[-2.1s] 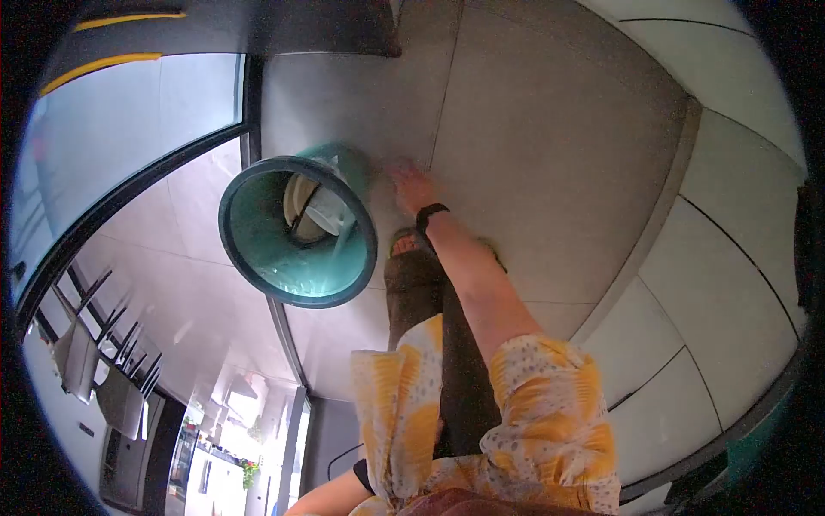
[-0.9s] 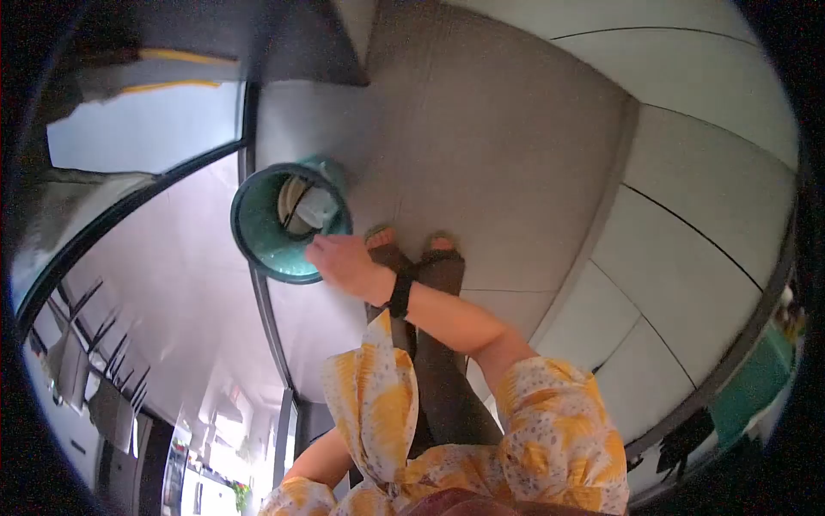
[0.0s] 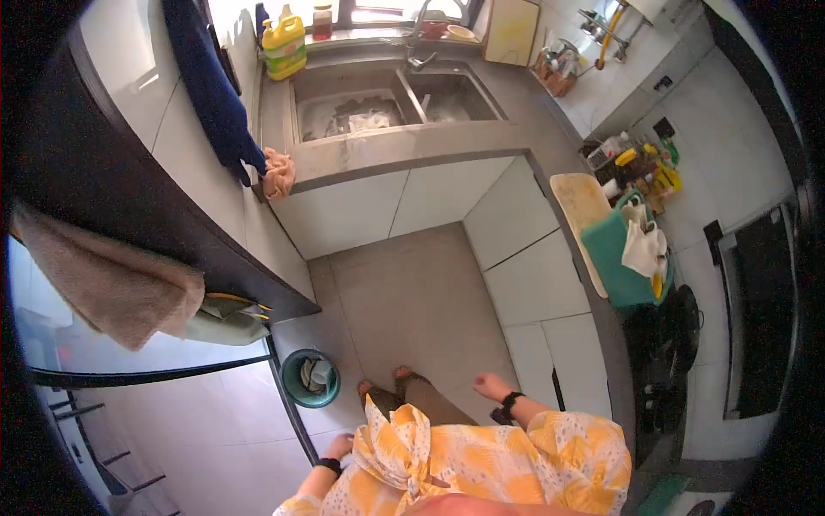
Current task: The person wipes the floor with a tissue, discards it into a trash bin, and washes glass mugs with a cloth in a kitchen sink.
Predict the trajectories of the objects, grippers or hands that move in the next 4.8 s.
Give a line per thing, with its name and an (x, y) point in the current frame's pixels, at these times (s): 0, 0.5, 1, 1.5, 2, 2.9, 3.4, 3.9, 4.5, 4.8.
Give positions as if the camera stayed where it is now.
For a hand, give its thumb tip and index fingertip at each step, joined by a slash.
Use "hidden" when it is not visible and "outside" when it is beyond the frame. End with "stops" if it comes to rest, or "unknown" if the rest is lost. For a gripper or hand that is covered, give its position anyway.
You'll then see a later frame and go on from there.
white dishcloth: (369, 123) (369, 123) (369, 123) (369, 123) (369, 123) (367, 124) (371, 101) (379, 119) (385, 103) (385, 107)
left hand: (358, 438)/(355, 436) (352, 356)/(346, 351) (365, 316)/(356, 315) (328, 333)/(324, 335) (313, 275)/(308, 274) (359, 103)/(355, 107) (343, 128)/(337, 128) (332, 130)/(328, 121) (333, 129)/(334, 129) (336, 129)/(333, 131)
right hand: (476, 383)/(477, 378) (507, 348)/(508, 347) (484, 236)/(490, 241) (335, 173)/(334, 170) (365, 112)/(368, 114) (385, 127)/(377, 125) (384, 93)/(389, 98) (383, 123)/(383, 125) (392, 98)/(394, 101) (394, 107)/(394, 108)

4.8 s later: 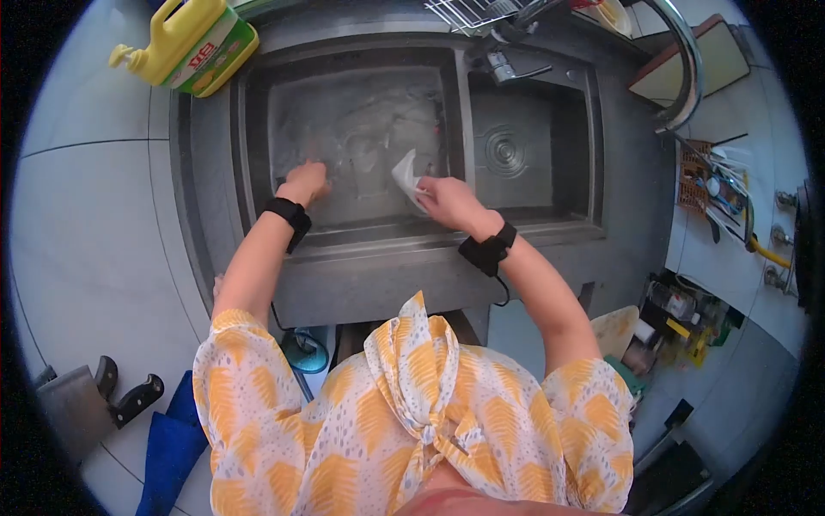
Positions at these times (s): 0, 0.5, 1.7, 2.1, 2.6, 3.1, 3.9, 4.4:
white dishcloth: (407, 177) (422, 208) (418, 207) (411, 212) (412, 223) (426, 263) hidden hidden
clear glass mug: hidden hidden (382, 137) (355, 184) (359, 211) (417, 224) (451, 282) (441, 285)
small red sticker: hidden hidden hidden hidden hidden (383, 174) (413, 267) (407, 258)
left hand: (322, 184)/(319, 173) (402, 153)/(424, 130) (400, 160)/(370, 111) (321, 156)/(344, 166) (323, 187)/(341, 178) (392, 225)/(376, 182) (417, 310)/(425, 293) (422, 298)/(415, 282)
right hand: (422, 192)/(423, 184) (435, 237)/(437, 230) (429, 234)/(434, 230) (429, 233)/(435, 230) (428, 217)/(431, 195) (431, 241)/(413, 178) (452, 323)/(457, 224) (450, 322)/(437, 233)

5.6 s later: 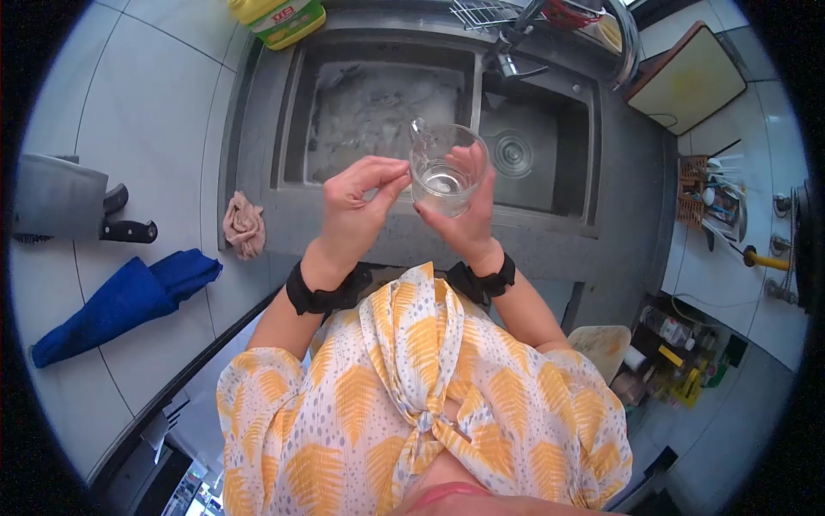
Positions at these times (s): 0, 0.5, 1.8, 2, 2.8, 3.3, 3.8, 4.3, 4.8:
clear glass mug: (446, 169) (433, 190) (335, 257) (355, 235) (371, 209) (359, 231) (354, 239) (340, 243) (306, 233)
left hand: (405, 179)/(407, 165) (389, 207)/(391, 200) (265, 284)/(265, 282) (262, 296)/(260, 291) (267, 362)/(268, 362) (260, 360)/(261, 360) (257, 358)/(257, 358) (281, 343)/(282, 341) (263, 235)/(282, 223)
right hand: (418, 203)/(475, 142) (408, 228)/(457, 165) (325, 293)/(342, 221) (348, 267)/(361, 204) (366, 225)/(379, 185) (352, 245)/(369, 213) (342, 257)/(367, 218) (328, 264)/(353, 214) (304, 259)/(310, 197)

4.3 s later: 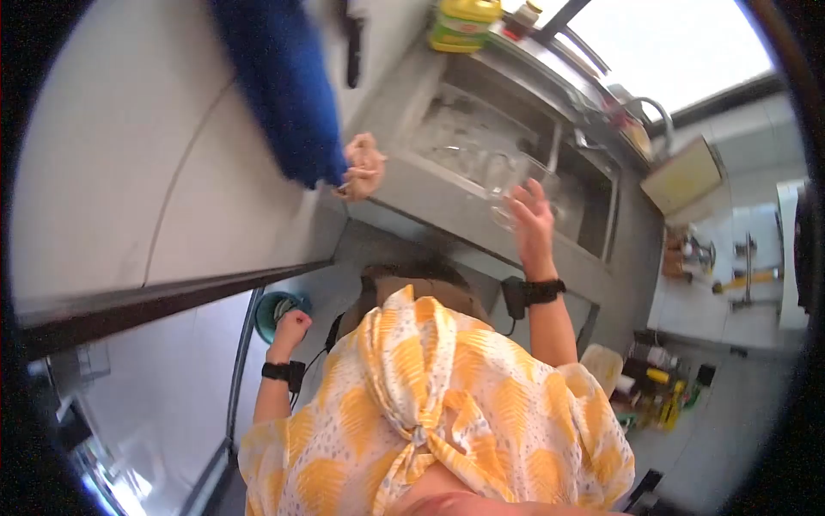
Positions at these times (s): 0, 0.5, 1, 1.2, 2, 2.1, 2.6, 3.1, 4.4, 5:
white dishcloth: hidden (516, 193) (516, 193) (498, 188) (513, 145) (506, 154) (537, 112) (559, 107) (542, 137) (569, 137)
clear glass mug: (520, 191) (497, 173) (488, 160) (468, 149) (437, 131) (440, 132) (490, 122) (529, 123) (531, 140) (559, 145)
left hand: (308, 318)/(307, 318) (454, 159)/(464, 160) (471, 142)/(489, 149) (455, 135)/(471, 142) (423, 119)/(436, 122) (422, 118)/(434, 121) (475, 101)/(474, 104) (518, 102)/(519, 100) (521, 99)/(522, 115) (543, 108)/(542, 111)
right hand: (516, 199)/(528, 177) (500, 187)/(499, 152) (518, 169)/(514, 169) (505, 201)/(507, 198) (502, 156)/(501, 153) (500, 165)/(499, 165) (548, 109)/(536, 110) (559, 103)/(546, 108) (550, 173)/(552, 163) (592, 132)/(558, 122)

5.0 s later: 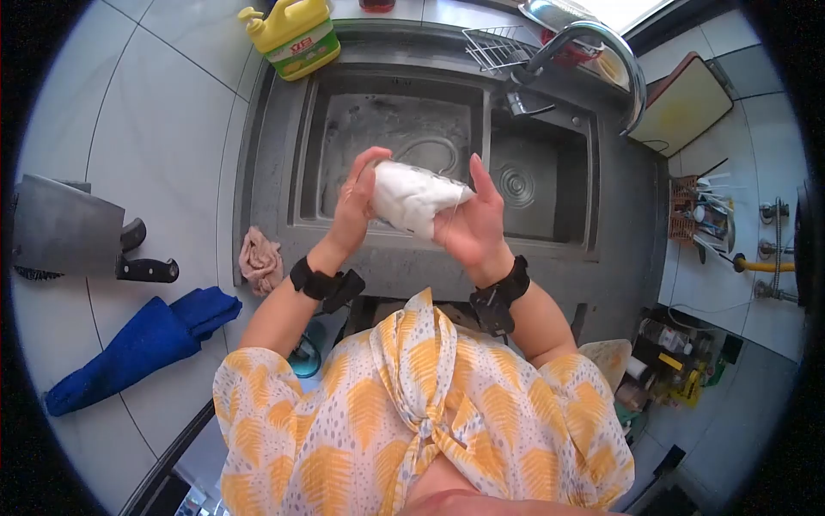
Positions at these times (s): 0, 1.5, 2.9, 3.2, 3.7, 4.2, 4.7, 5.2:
white dishcloth: (415, 197) (413, 199) (398, 183) (417, 180) (407, 196) (428, 227) (395, 210) (433, 199)
clear glass mug: (419, 199) (439, 211) (420, 188) (420, 180) (426, 200) (431, 226) (425, 217) (437, 197)
left hand: (367, 165)/(387, 149) (405, 140)/(438, 160) (394, 131)/(413, 147) (390, 163)/(396, 120) (399, 151)/(418, 160) (386, 227)/(396, 151) (397, 169)/(421, 189) (398, 176)/(409, 126)
right hand: (470, 154)/(408, 162) (434, 260)/(420, 208) (423, 230)/(407, 195) (432, 199)/(407, 163) (431, 238)/(417, 209) (455, 279)/(406, 200) (435, 261)/(410, 226) (458, 223)/(419, 175)

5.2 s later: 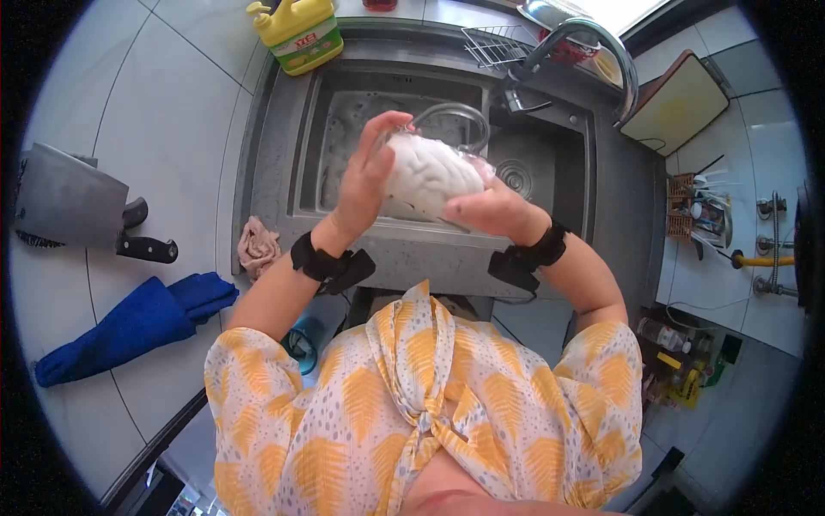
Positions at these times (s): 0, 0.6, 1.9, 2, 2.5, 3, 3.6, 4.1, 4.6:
white dishcloth: (428, 175) (397, 185) (425, 188) (451, 171) (443, 204) (411, 165) (447, 133) (435, 136) (420, 154)
clear glass mug: (432, 177) (425, 194) (437, 190) (453, 173) (452, 202) (419, 164) (357, 165) (311, 183) (332, 151)
left hand: (394, 154)/(407, 110) (400, 141)/(416, 147) (400, 142)/(417, 150) (416, 169)/(413, 137) (422, 186)/(425, 134) (376, 127)/(389, 122) (311, 148)/(346, 149) (279, 155)/(323, 146) (308, 145)/(311, 134)
right hand: (451, 198)/(416, 156) (431, 241)/(400, 193) (456, 237)/(431, 204) (472, 202)/(437, 167) (484, 267)/(430, 188) (437, 212)/(426, 173) (453, 125)/(442, 121) (438, 151)/(434, 137) (426, 145)/(423, 147)

